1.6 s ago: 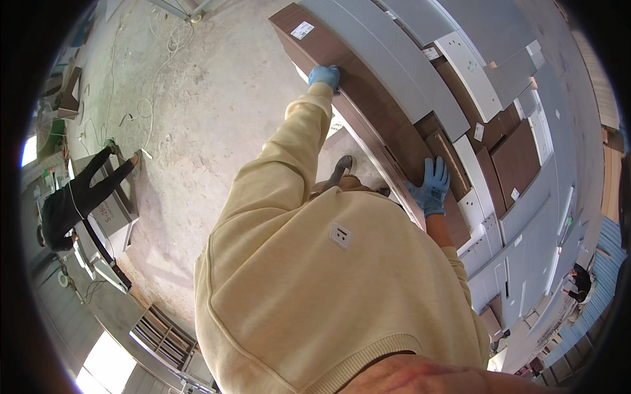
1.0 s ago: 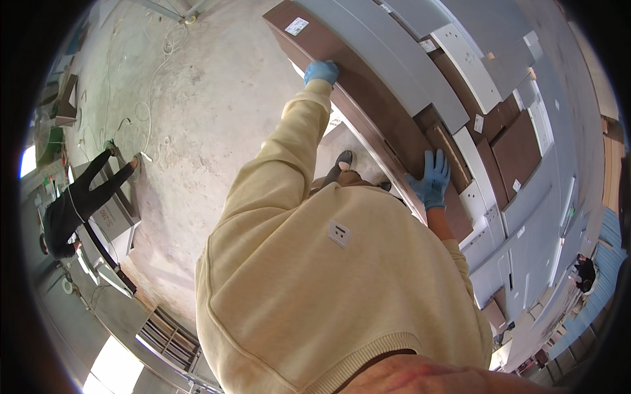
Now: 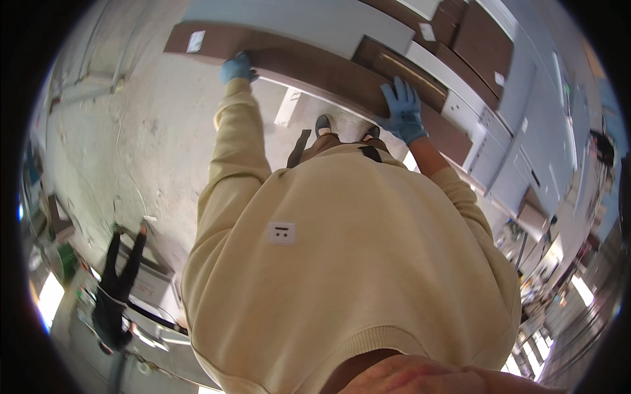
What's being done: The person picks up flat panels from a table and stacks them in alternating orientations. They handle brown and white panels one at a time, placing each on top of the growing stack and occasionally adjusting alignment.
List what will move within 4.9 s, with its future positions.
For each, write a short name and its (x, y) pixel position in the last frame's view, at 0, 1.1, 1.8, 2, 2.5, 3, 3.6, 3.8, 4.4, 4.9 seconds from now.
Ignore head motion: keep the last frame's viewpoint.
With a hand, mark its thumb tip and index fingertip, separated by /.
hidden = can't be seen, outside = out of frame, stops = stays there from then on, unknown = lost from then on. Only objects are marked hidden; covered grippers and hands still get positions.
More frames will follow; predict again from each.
long brown panel with label: (323, 72) (319, 69) (269, 46) (270, 45) (241, 42) (236, 42) stops
left hand: (243, 51)/(248, 61) (233, 56)/(234, 62) (184, 42)/(186, 40) (186, 39)/(189, 37) (184, 37)/(187, 35) (204, 6)/(208, 1) (205, 11)/(208, 2) stops
right hand: (376, 115)/(384, 85) (372, 118)/(384, 87) (228, 67)/(226, 31) (229, 66)/(229, 29) (240, 11)/outside (226, 14)/outside stops

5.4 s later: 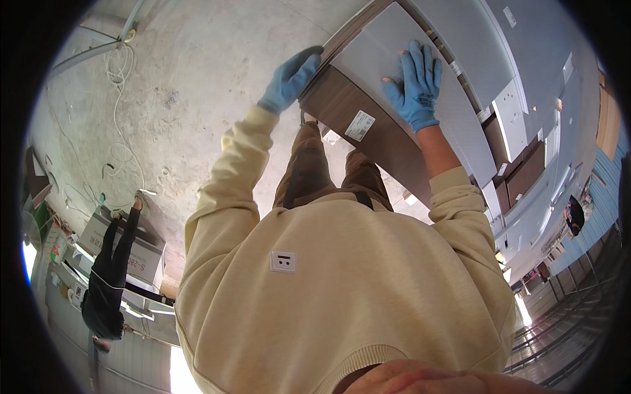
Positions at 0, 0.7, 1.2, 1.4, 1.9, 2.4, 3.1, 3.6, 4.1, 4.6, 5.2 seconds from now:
long brown panel with label: (408, 161) (420, 172) (420, 172) (419, 173) (423, 176) (416, 172) (409, 165) stops
left hand: (315, 62)/(318, 49) (319, 102)/(311, 76) (317, 103)/(311, 75) (317, 103)/(311, 76) (307, 96)/(307, 73) (293, 85)/(293, 67) (300, 87)/(302, 69) (305, 90)/(305, 68) (305, 93)/(292, 80) (318, 98)/(307, 83) (316, 98)/(306, 82)
right hand: (383, 77)/(401, 52) (363, 152)/(377, 124) (368, 149)/(374, 121) (365, 148)/(374, 121) (389, 190)/(404, 177) (421, 206)/(426, 200) (418, 202)/(426, 196) (416, 201)/(425, 193) (431, 205)/(426, 196) (440, 208)/(432, 198) (440, 208)/(428, 196)

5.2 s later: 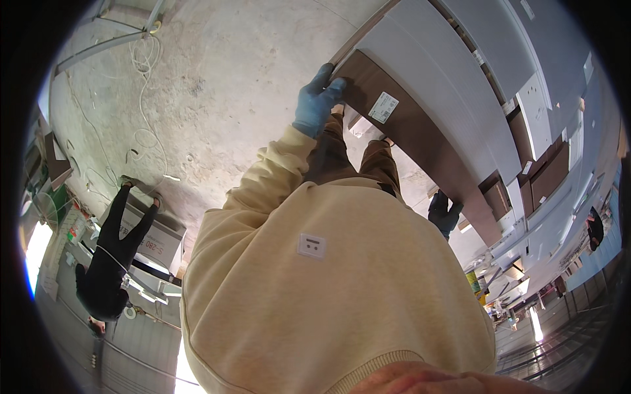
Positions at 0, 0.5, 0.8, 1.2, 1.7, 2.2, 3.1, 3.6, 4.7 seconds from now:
long brown panel with label: (437, 155) (435, 153) (436, 154) (438, 154) (438, 159) (446, 170) (458, 186) (491, 238) (491, 238)
left hand: (341, 81)/(332, 67) (339, 80)/(330, 68) (337, 79)/(331, 67) (336, 77)/(331, 65) (330, 76)/(329, 62) (320, 68)/(316, 57) (315, 53)/(283, 38) (466, 189)/(486, 175) (481, 250)/(494, 245)
right hand: (463, 205)/(452, 191) (462, 204)/(454, 192) (461, 202)/(455, 193) (458, 202)/(454, 195) (464, 207)/(458, 199) (457, 204)/(454, 199) (455, 198)/(442, 194) (480, 236)/(472, 233) (492, 259)/(488, 256)

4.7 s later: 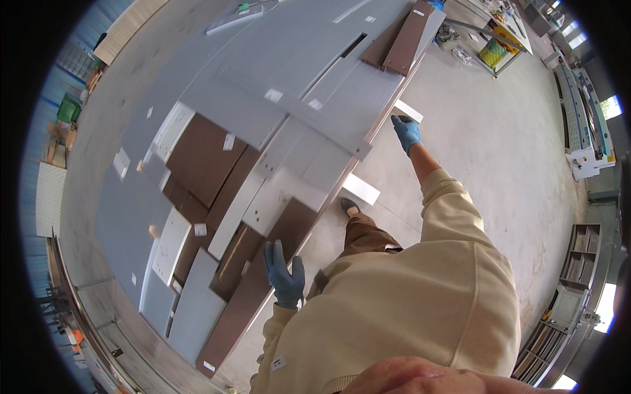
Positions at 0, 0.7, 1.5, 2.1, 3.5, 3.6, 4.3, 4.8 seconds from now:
brown panel with drilled holes: (408, 37) (409, 35) (384, 58) (237, 168) (216, 297) (213, 298) (207, 304) (199, 314)
left hand: (296, 259)/(279, 243) (324, 159)/(311, 142) (337, 55)/(337, 61) (227, 182)/(227, 175) (218, 327)/(211, 337) (222, 323)/(213, 337) (225, 322)/(216, 336) (227, 320)/(218, 336)
right hand: (392, 117)/(396, 119) (398, 67)/(404, 72) (418, 107)/(413, 105) (341, 137)/(334, 135) (227, 244)/(230, 235) (220, 244)/(220, 237) (227, 309)/(206, 299) (224, 311)/(204, 304)

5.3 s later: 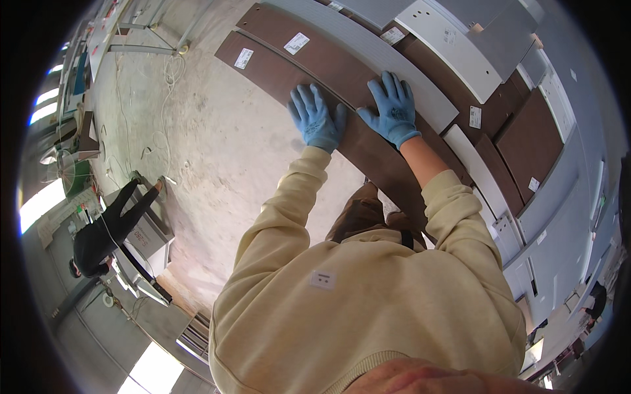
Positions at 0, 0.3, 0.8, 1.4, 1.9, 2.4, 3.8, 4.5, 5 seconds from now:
long brown panel with label: (353, 141) (352, 139) (353, 139) (354, 139) (354, 139) (343, 133) (340, 121) (359, 128) (360, 131)
left hand: (342, 108)/(313, 85) (343, 109)/(313, 86) (343, 108)/(314, 86) (344, 107)/(314, 86) (348, 106)/(315, 84) (305, 97)/(283, 101) (303, 95)/(288, 99) (322, 100)/(309, 110) (323, 100)/(306, 112)
right hand: (361, 107)/(372, 81) (360, 110)/(371, 84) (363, 109)/(371, 83) (326, 68)/(331, 42) (326, 61)/(327, 41) (330, 60)/(332, 38) (331, 59)/(332, 38) (328, 64)/(328, 44) (329, 63)/(328, 44)

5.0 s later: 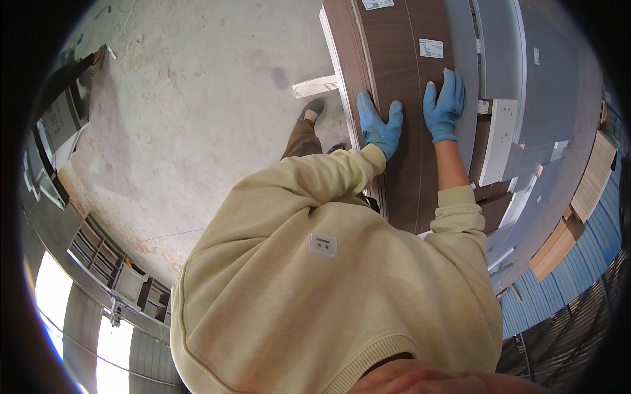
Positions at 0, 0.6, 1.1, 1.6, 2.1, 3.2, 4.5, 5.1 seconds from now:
long brown panel with label: (402, 153) (404, 156) (396, 180) (393, 146) (391, 110) (360, 133) (427, 289) hidden
brown panel with drilled holes: (432, 123) (432, 123) (427, 131) (446, 124) (477, 119) (469, 213) (438, 336) (438, 336)
narrow brown panel: hidden hidden hidden hidden hidden (431, 329) (410, 325) (401, 342)
left hand: (397, 105)/(362, 92) (397, 113)/(367, 93) (368, 114)/(356, 96) (356, 43)/(334, 29) outside outside (404, 280)/(419, 273) (414, 301)/(423, 300)
right hand: (431, 82)/(446, 69) (430, 83)/(446, 69) (382, 126)/(407, 102) (378, 127)/(401, 105) (378, 128)/(399, 106) (370, 123)/(401, 109) (418, 294)/(405, 306) (396, 330)/(394, 326)

